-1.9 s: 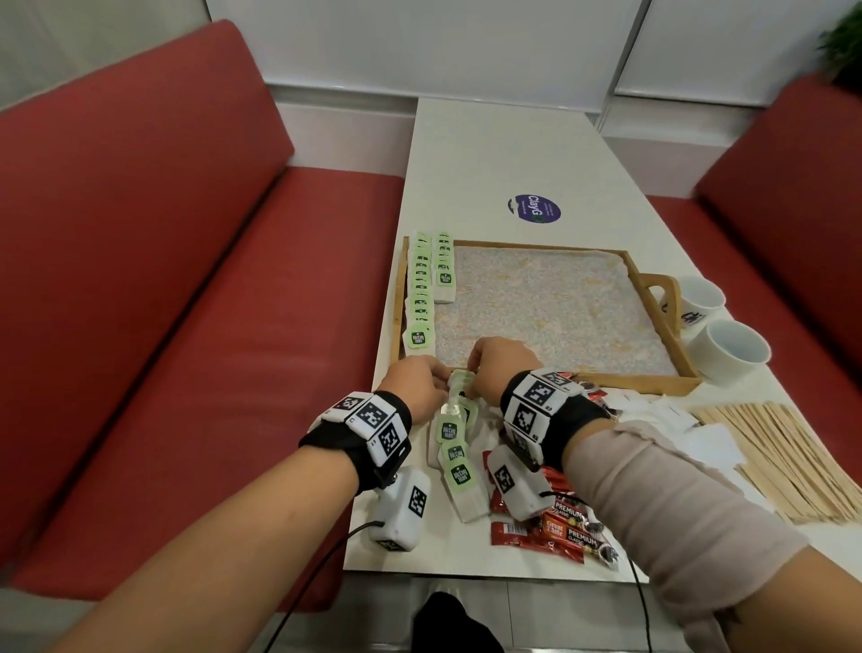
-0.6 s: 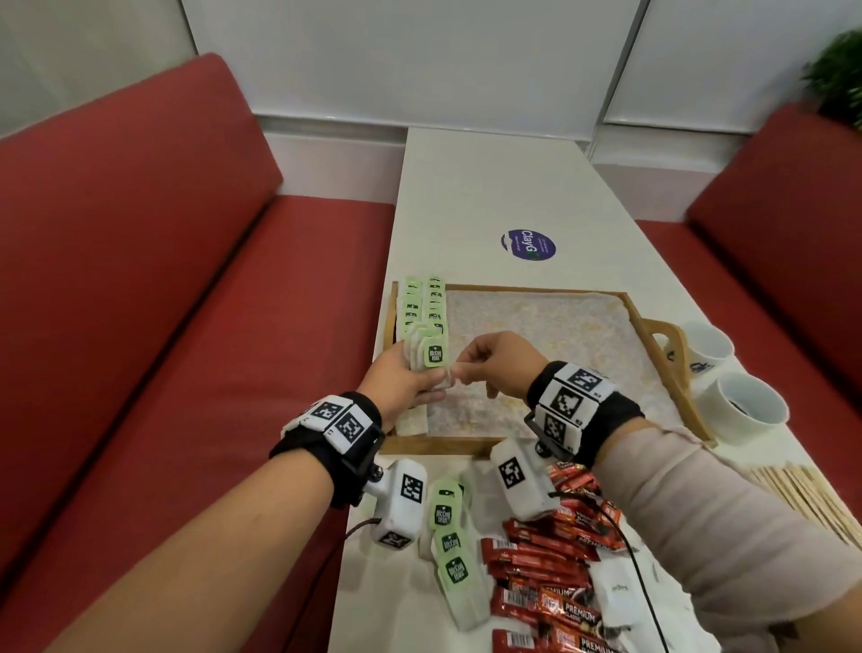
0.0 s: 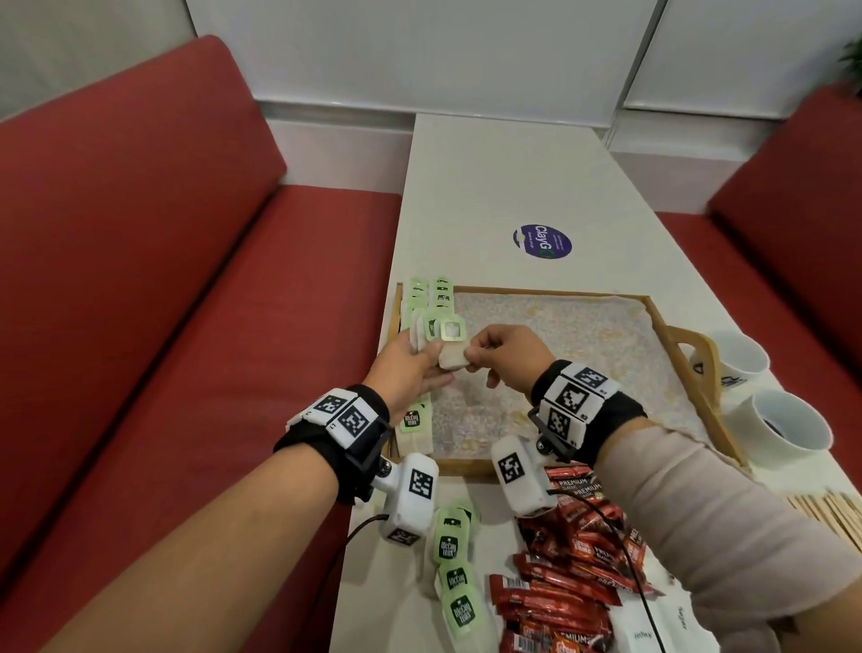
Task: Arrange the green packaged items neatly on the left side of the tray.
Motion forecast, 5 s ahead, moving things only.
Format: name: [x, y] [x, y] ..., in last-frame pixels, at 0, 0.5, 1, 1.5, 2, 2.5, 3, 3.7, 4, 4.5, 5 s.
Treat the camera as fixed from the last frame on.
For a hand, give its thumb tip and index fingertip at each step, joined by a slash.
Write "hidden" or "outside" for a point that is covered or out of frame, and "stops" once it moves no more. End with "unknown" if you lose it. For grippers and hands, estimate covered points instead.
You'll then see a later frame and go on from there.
green-tagged tea bag: [453, 342] [447, 353] [441, 356] [443, 357] hidden hidden hidden hidden hidden hidden hidden
green-tagged tea bag: [431, 331] [415, 302] [411, 306] [408, 309] [418, 323] [449, 354] [444, 368] [440, 367] hidden hidden hidden
green-tagged tea bag: hidden hidden hidden hidden [397, 310] [400, 311] [403, 313] [406, 323] [420, 334] [437, 348] [457, 380]
left hand: [440, 340]/[448, 321] [411, 309]/[416, 298] [408, 313]/[414, 301] [398, 309]/[409, 304] [403, 317]/[414, 317] [389, 307]/[405, 317] [391, 307]/[407, 318] [397, 315]/[407, 326] [410, 323]/[416, 331] [416, 330]/[420, 330] [396, 330]/[405, 329]
right hand: [467, 349]/[470, 356] [461, 360]/[465, 364] [452, 366]/[454, 372] [449, 355]/[457, 356] [418, 338]/[425, 345] [461, 360]/[459, 369] [456, 377]/[457, 386] [434, 375]/[443, 364] [421, 343]/[426, 355] [436, 359]/[447, 374] [460, 392]/[471, 401]

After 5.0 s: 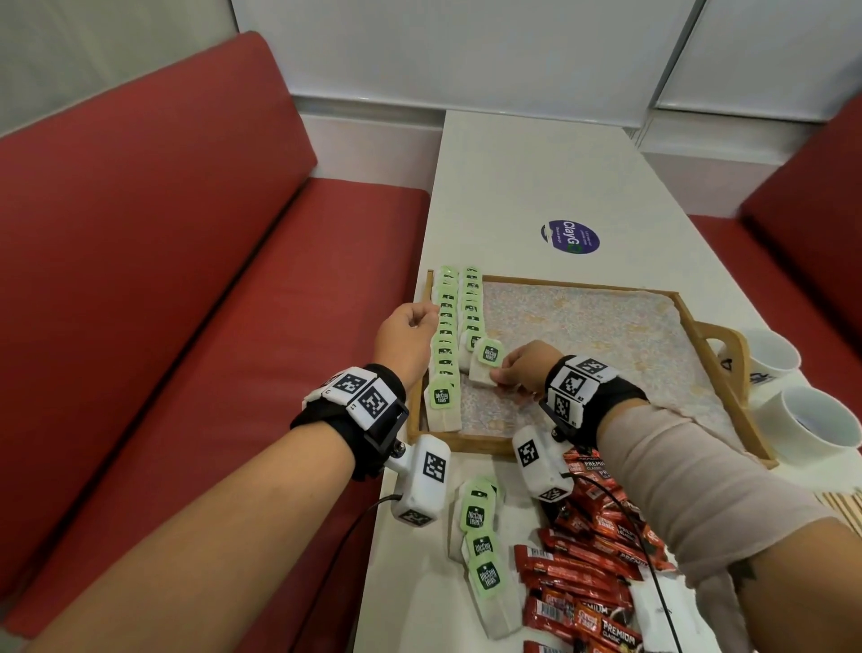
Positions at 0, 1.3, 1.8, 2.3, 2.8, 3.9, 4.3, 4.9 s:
green-tagged tea bag: hidden hidden hidden hidden hidden [489, 398] [488, 385] [487, 370]
green-tagged tea bag: hidden hidden hidden hidden hidden [459, 389] [446, 374] [420, 330]
left hand: [430, 311]/[439, 311] [426, 328]/[435, 321] [452, 445]/[450, 435] [478, 530]/[459, 472] [481, 533]/[473, 503] [487, 402]/[491, 373] [483, 390]/[475, 359] [440, 331]/[438, 314]
right hand: [488, 375]/[499, 383] [481, 358]/[500, 356] [482, 460]/[492, 452] [486, 557]/[507, 520] [482, 574]/[505, 537] [486, 399]/[508, 393] [483, 383]/[498, 387] [500, 369]/[509, 365]

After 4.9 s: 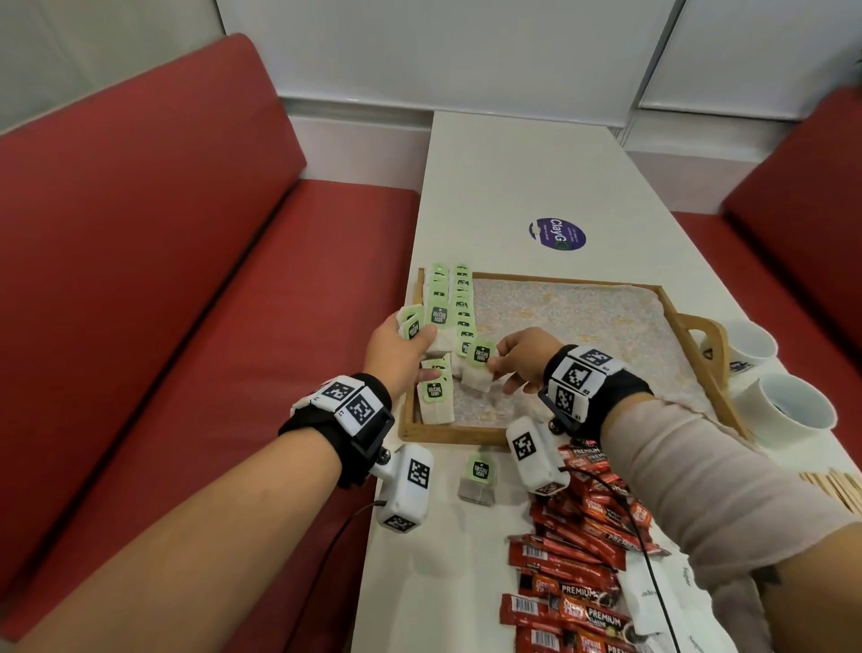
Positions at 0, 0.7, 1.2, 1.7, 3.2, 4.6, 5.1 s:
green-tagged tea bag: [439, 326] [435, 320] [434, 322] [446, 331] [468, 339] [465, 379] [466, 382]
green-tagged tea bag: [412, 326] [409, 324] [407, 326] [412, 330] [432, 344] [414, 333] [420, 337]
left hand: [431, 326]/[429, 310] [428, 320]/[423, 307] [428, 325]/[423, 313] [438, 329]/[431, 320] [464, 353]/[457, 332] [437, 331]/[433, 325] [425, 339]/[432, 318]
right hand: [490, 363]/[499, 358] [464, 367]/[481, 370] [464, 360]/[477, 366] [464, 317]/[466, 329] [487, 314]/[492, 333] [467, 371]/[475, 367] [463, 329]/[470, 337]

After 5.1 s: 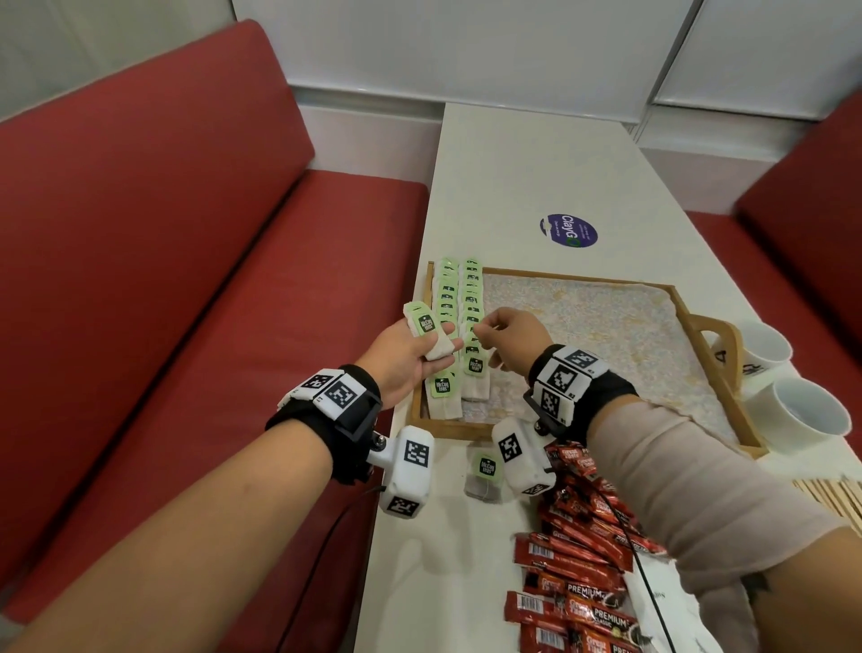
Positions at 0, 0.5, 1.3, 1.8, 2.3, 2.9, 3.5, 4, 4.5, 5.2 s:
green-tagged tea bag: [430, 331] [467, 339] [476, 386] [476, 387] hidden hidden hidden hidden hidden hidden
green-tagged tea bag: hidden [431, 326] [427, 326] [445, 330] [476, 376] [480, 393] [480, 391] [477, 397] [477, 397] hidden
green-tagged tea bag: [485, 475] [485, 475] [485, 475] [485, 475] [485, 475] [485, 475] [485, 475] [485, 475] [485, 477] [498, 405]
left hand: [435, 333]/[442, 312] [447, 329]/[451, 319] [428, 317]/[443, 318] [451, 326]/[455, 330] [468, 375]/[463, 362] [471, 401]/[470, 394] [473, 405]/[481, 393] [482, 451]/[462, 457] [505, 497]/[468, 493] [496, 416]/[486, 416]
right hand: [473, 324]/[480, 333] [468, 329]/[478, 340] [478, 382]/[491, 380] [466, 376]/[483, 361] [480, 380]/[492, 390] [480, 404]/[496, 409] [486, 405]/[493, 400] [489, 445]/[498, 441] [500, 492]/[495, 475] [498, 414]/[517, 423]

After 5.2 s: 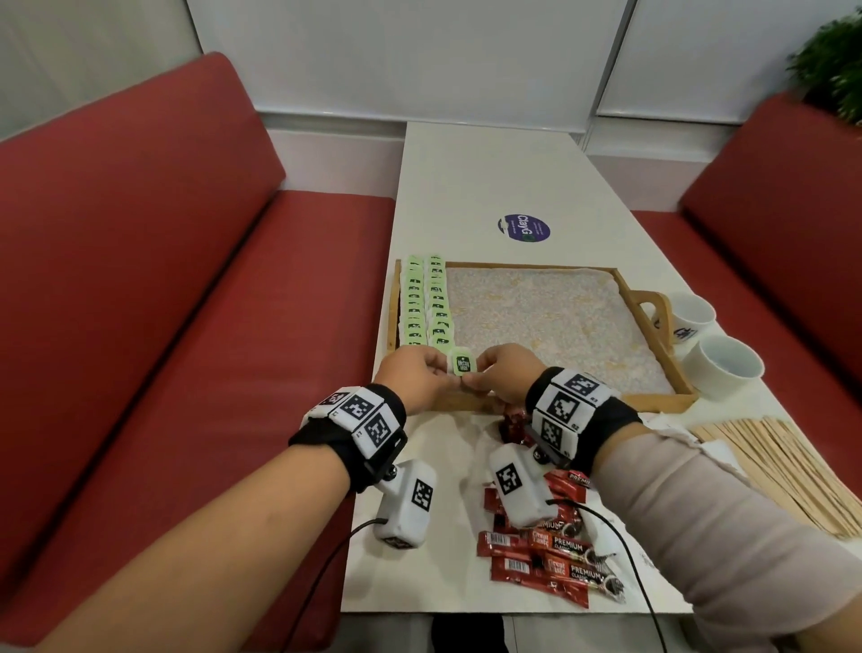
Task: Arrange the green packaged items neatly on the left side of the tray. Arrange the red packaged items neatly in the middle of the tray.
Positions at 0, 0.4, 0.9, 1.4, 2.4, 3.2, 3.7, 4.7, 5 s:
bunch of red coffee sachets: [541, 549] [541, 549] [541, 549] [541, 549] [541, 549] [541, 549] [525, 521] [472, 458] [465, 450]
left hand: [460, 381]/[450, 380] [429, 369]/[439, 366] [431, 367]/[434, 361] [417, 366]/[432, 346] [448, 369]/[451, 344] [534, 492]/[529, 450] [518, 590]/[509, 464] [468, 487]/[453, 450] [461, 474]/[455, 446]
right hand: [461, 379]/[477, 384] [461, 369]/[477, 369] [454, 375]/[470, 381] [445, 380]/[463, 381] [468, 347]/[476, 350] [529, 530]/[539, 473] [535, 592]/[537, 479] [487, 490]/[485, 453] [484, 477]/[477, 441]

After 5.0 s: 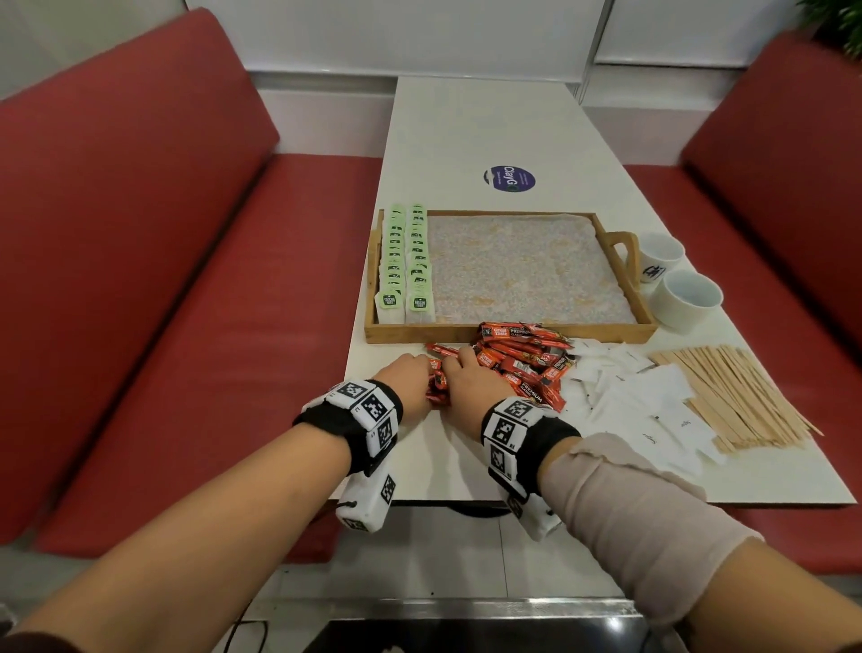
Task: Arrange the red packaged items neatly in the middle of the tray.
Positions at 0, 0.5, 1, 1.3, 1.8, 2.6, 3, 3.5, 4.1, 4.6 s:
bunch of red coffee sachets: [438, 376] [432, 351] [450, 316] [436, 298] [420, 299] [449, 310] [429, 299] [432, 266] [409, 220] [413, 212]
red coffee sachet: hidden hidden hidden hidden hidden [493, 284] [481, 278] [466, 280] [466, 234] [457, 211]
left hand: [432, 393]/[429, 373] [437, 374]/[431, 334] [443, 330]/[420, 301] [470, 309]/[459, 301] [425, 280]/[446, 291] [466, 330]/[468, 316] [445, 320]/[445, 309] [460, 271]/[448, 270] [436, 221]/[425, 221] [434, 210]/[429, 213]
right hand: [453, 397]/[448, 367] [438, 381]/[441, 380] [435, 346]/[439, 343] [418, 341]/[415, 326] [418, 336]/[429, 310] [469, 267]/[464, 298] [455, 256]/[472, 279] [469, 283]/[470, 267] [487, 240]/[484, 240] [474, 210]/[475, 210]

